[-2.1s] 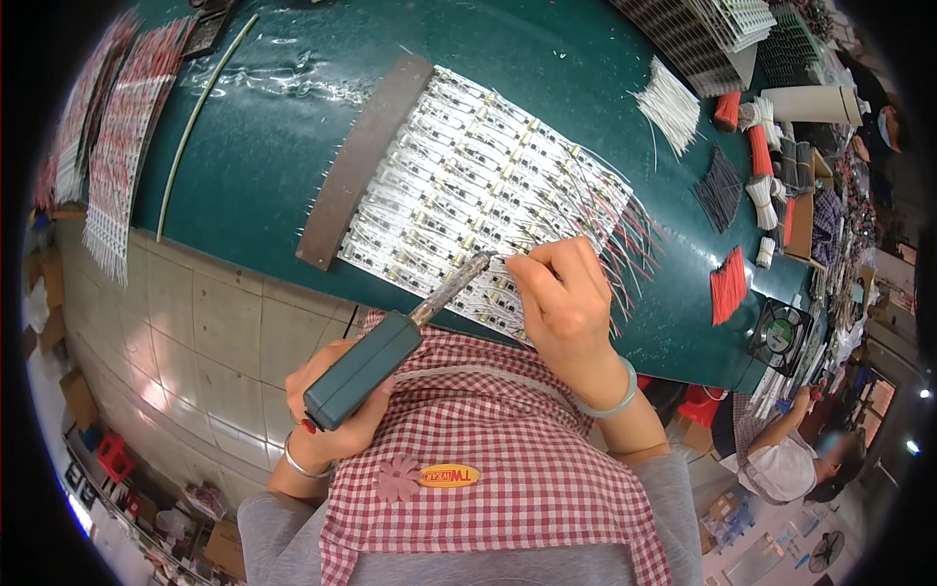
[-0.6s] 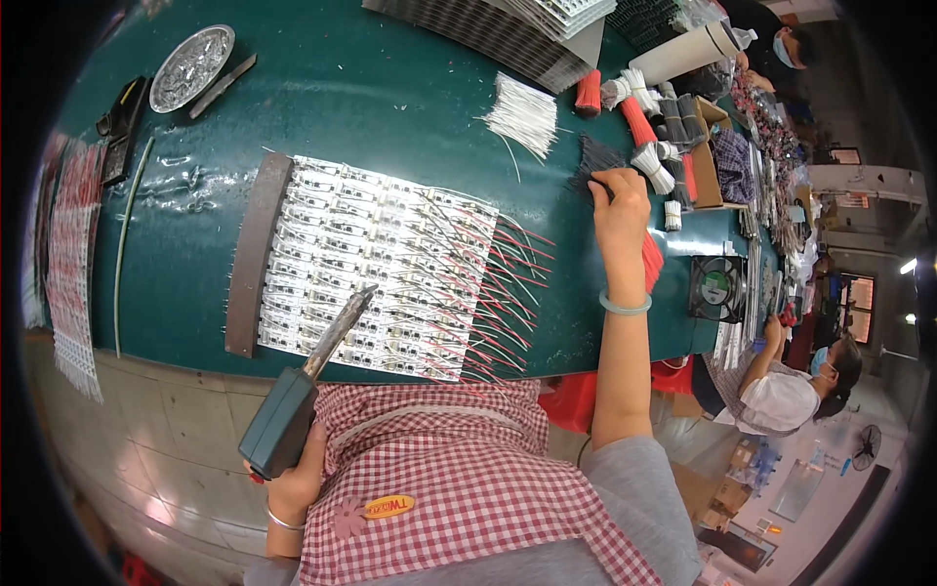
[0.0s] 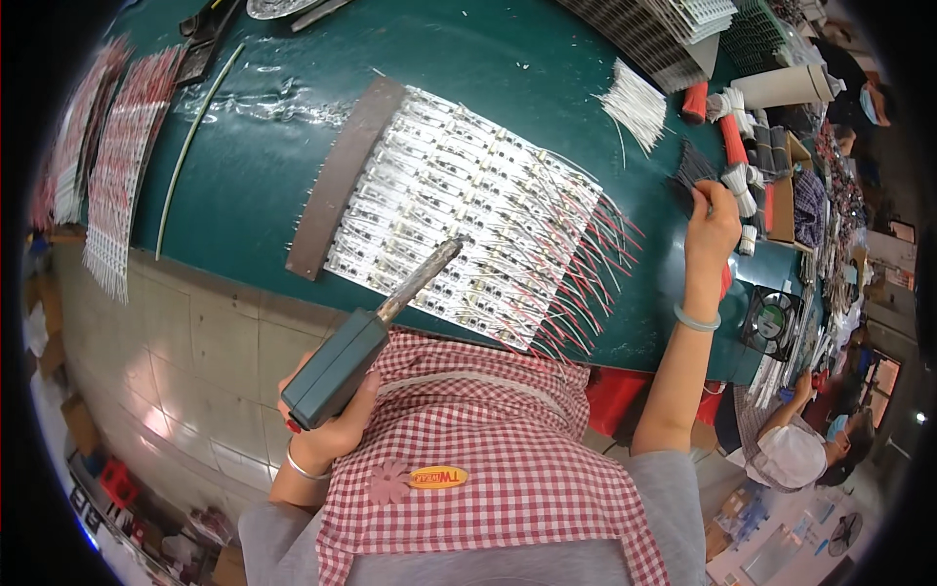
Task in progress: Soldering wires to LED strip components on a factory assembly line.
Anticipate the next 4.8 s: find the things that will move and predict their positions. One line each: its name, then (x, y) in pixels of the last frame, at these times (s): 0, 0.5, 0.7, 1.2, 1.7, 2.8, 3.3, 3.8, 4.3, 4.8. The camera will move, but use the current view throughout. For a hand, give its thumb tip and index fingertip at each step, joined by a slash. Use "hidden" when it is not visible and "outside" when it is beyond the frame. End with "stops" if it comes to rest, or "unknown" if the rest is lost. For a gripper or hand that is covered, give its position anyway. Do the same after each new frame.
green soldering gun: (356, 343) (358, 345) (340, 341) (353, 348) (375, 357) (364, 370) (374, 374) (366, 380) (359, 381) (365, 388)
small bunch of black wires: (690, 190) (677, 192) (679, 195) (473, 280) (468, 281) (467, 293) (463, 295) (462, 294) (465, 307) (455, 312)
left hand: (372, 376)/(359, 355) (371, 382)/(358, 357) (367, 389)/(345, 353) (369, 396)/(355, 370) (375, 397)/(368, 376) (369, 407)/(358, 384) (369, 410)/(363, 393) (369, 411)/(362, 395) (366, 419)/(355, 398) (367, 420)/(357, 402)
right hand: (699, 189)/(699, 183) (687, 224)/(682, 214) (684, 224)/(679, 209) (500, 295)/(486, 280) (501, 304)/(483, 282) (493, 315)/(480, 293) (491, 318)/(477, 296) (490, 319)/(476, 296) (490, 327)/(476, 304) (485, 333)/(469, 311)

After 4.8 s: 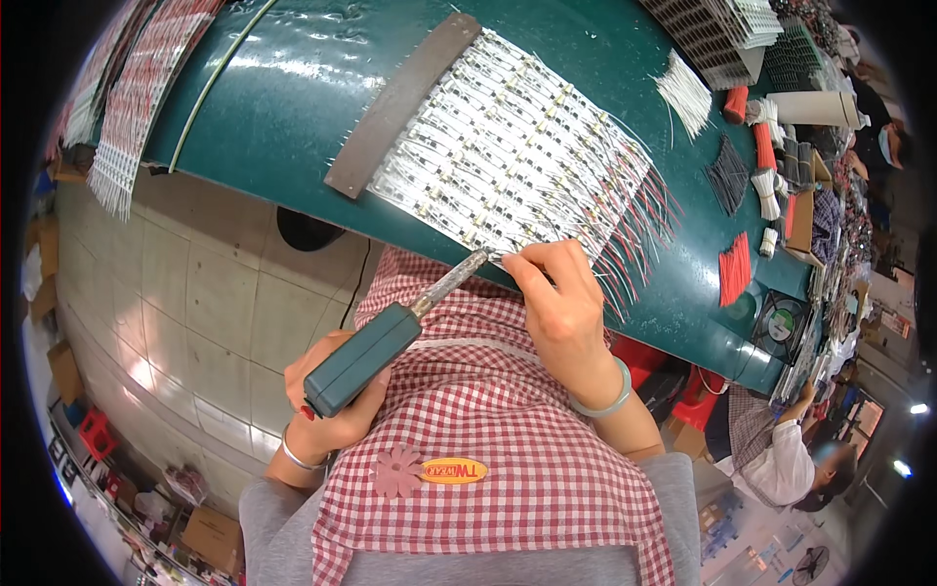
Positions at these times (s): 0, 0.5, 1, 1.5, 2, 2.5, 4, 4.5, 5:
green soldering gun: (385, 334) (371, 338) (345, 313) (350, 273) (357, 256) (371, 254) (488, 164) (494, 162) (480, 162)
small bunch of red wires: hidden hidden hidden hidden (728, 265) (752, 254) (583, 131) stops
left hand: (383, 370)/(375, 348) (378, 375)/(370, 352) (371, 364)/(355, 327) (370, 328)/(347, 280) (378, 316)/(354, 269) (385, 313)/(365, 262) (473, 211)/(471, 183) (474, 206)/(473, 187) (468, 210)/(463, 175)
right hand: (525, 286)/(514, 258) (526, 285)/(513, 258) (597, 253)/(596, 236) (742, 214)/(744, 207) (729, 265)/(733, 264) (752, 261)/(755, 255) (602, 162)/(600, 127) stops

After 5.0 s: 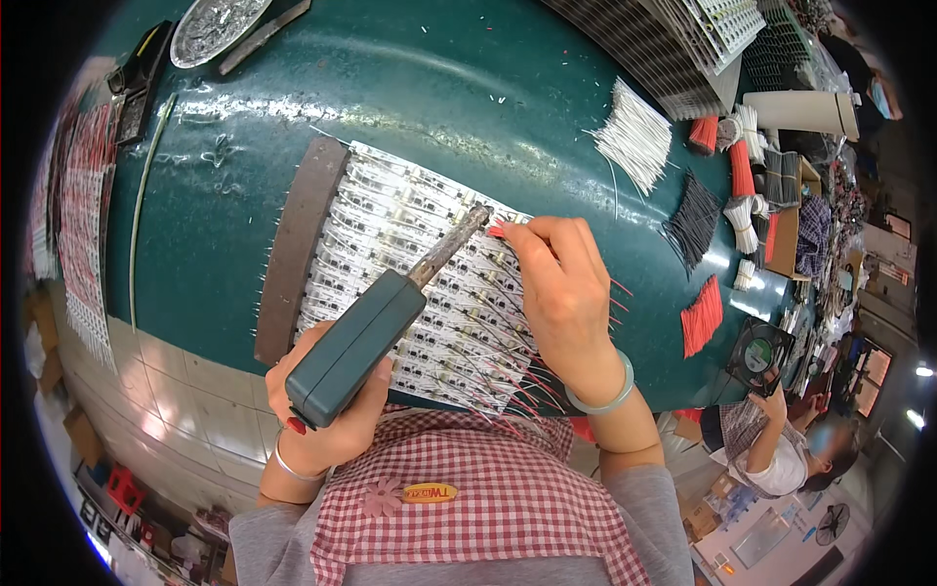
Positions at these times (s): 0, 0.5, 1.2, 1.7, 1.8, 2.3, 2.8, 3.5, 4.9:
green soldering gun: (384, 309) (377, 321) (389, 327) (370, 337) (368, 338) (374, 347) (382, 346) (365, 361) (366, 368)
small bunch of red wires: (496, 231) (492, 248) (492, 249) (490, 248) (493, 253) (482, 267) (485, 265) (475, 284) (475, 282)
left hand: (380, 364)/(367, 333) (376, 371)/(365, 346) (379, 378)/(374, 363) (370, 389)/(360, 360) (369, 390)/(358, 362) (368, 392)/(363, 375) (371, 392)/(367, 380) (364, 406)/(354, 385) (366, 412)/(357, 392)
right hand: (525, 261)/(518, 227) (519, 274)/(516, 241) (516, 277)/(509, 243) (517, 279)/(510, 243) (518, 285)/(512, 248) (504, 295)/(498, 261) (504, 295)/(496, 263) (496, 309)/(490, 282) (499, 310)/(491, 280)

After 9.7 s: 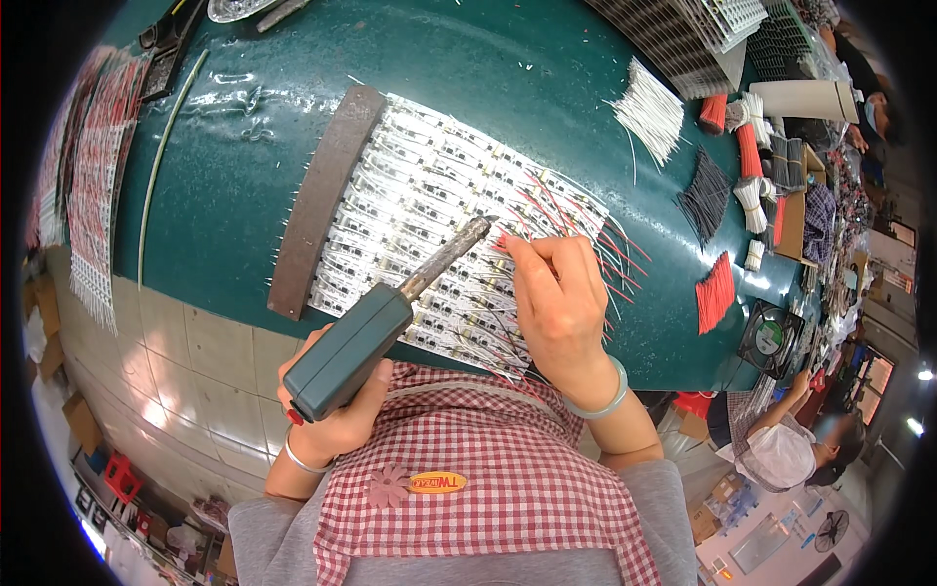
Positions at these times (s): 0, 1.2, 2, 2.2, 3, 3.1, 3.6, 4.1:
green soldering gun: (373, 318) (384, 330) (372, 336) (366, 338) (381, 349) (378, 348) (365, 357) (369, 361)
small bunch of red wires: (502, 242) (490, 257) (492, 256) (494, 275) (483, 273) (483, 273) (484, 284) (476, 288)
left hand: (380, 368)/(369, 338) (378, 376)/(371, 354) (375, 381)/(364, 354) (370, 385)/(359, 358) (366, 390)/(360, 369) (368, 389)/(361, 369) (365, 395)/(356, 373) (362, 401)/(357, 383)
right hand: (525, 268)/(518, 237) (511, 280)/(505, 250) (514, 278)/(508, 252) (513, 293)/(508, 270) (505, 295)/(495, 268) (504, 295)/(495, 268) (506, 302)/(499, 277) (499, 312)/(489, 284)

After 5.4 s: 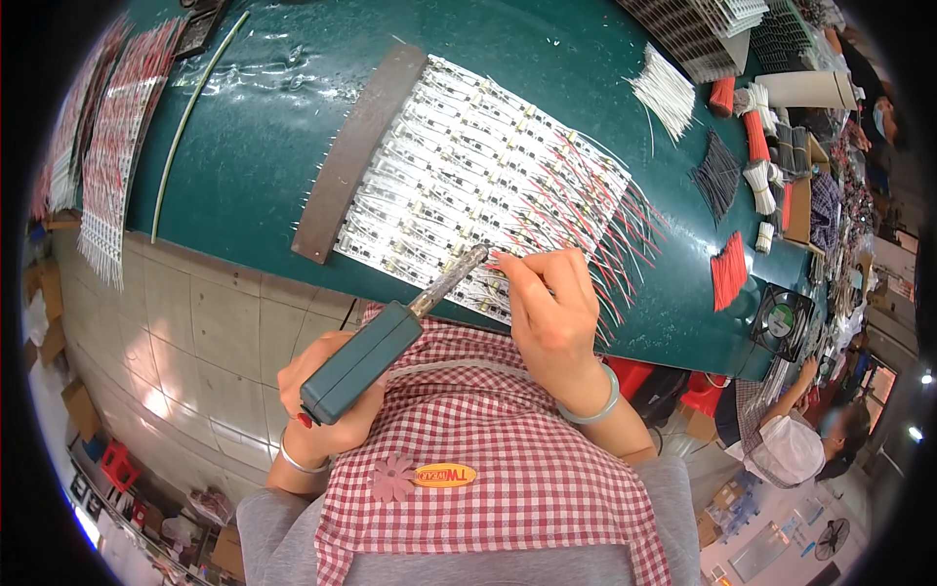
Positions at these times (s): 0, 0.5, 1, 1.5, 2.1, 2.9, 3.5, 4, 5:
green soldering gun: (385, 331) (386, 331) (373, 343) (379, 348) (365, 352) (375, 361) (358, 366) (357, 368) (359, 376)
small bunch of red wires: (495, 259) (496, 259) (496, 270) (487, 275) (491, 275) (481, 291) (483, 291) (477, 303) (475, 303)
left hand: (374, 374)/(372, 352) (375, 376)/(371, 357) (373, 380)/(364, 361) (372, 385)/(367, 369) (368, 392)/(358, 369) (367, 398)/(362, 382) (364, 404)/(352, 382) (360, 406)/(348, 385) (361, 409)/(352, 392)
right hand: (512, 281)/(508, 255) (517, 281)/(509, 256) (513, 287)/(510, 264) (503, 293)/(500, 273) (504, 292)/(500, 274) (496, 306)/(491, 290) (502, 312)/(492, 288) (498, 323)/(487, 303) (496, 318)/(481, 308)

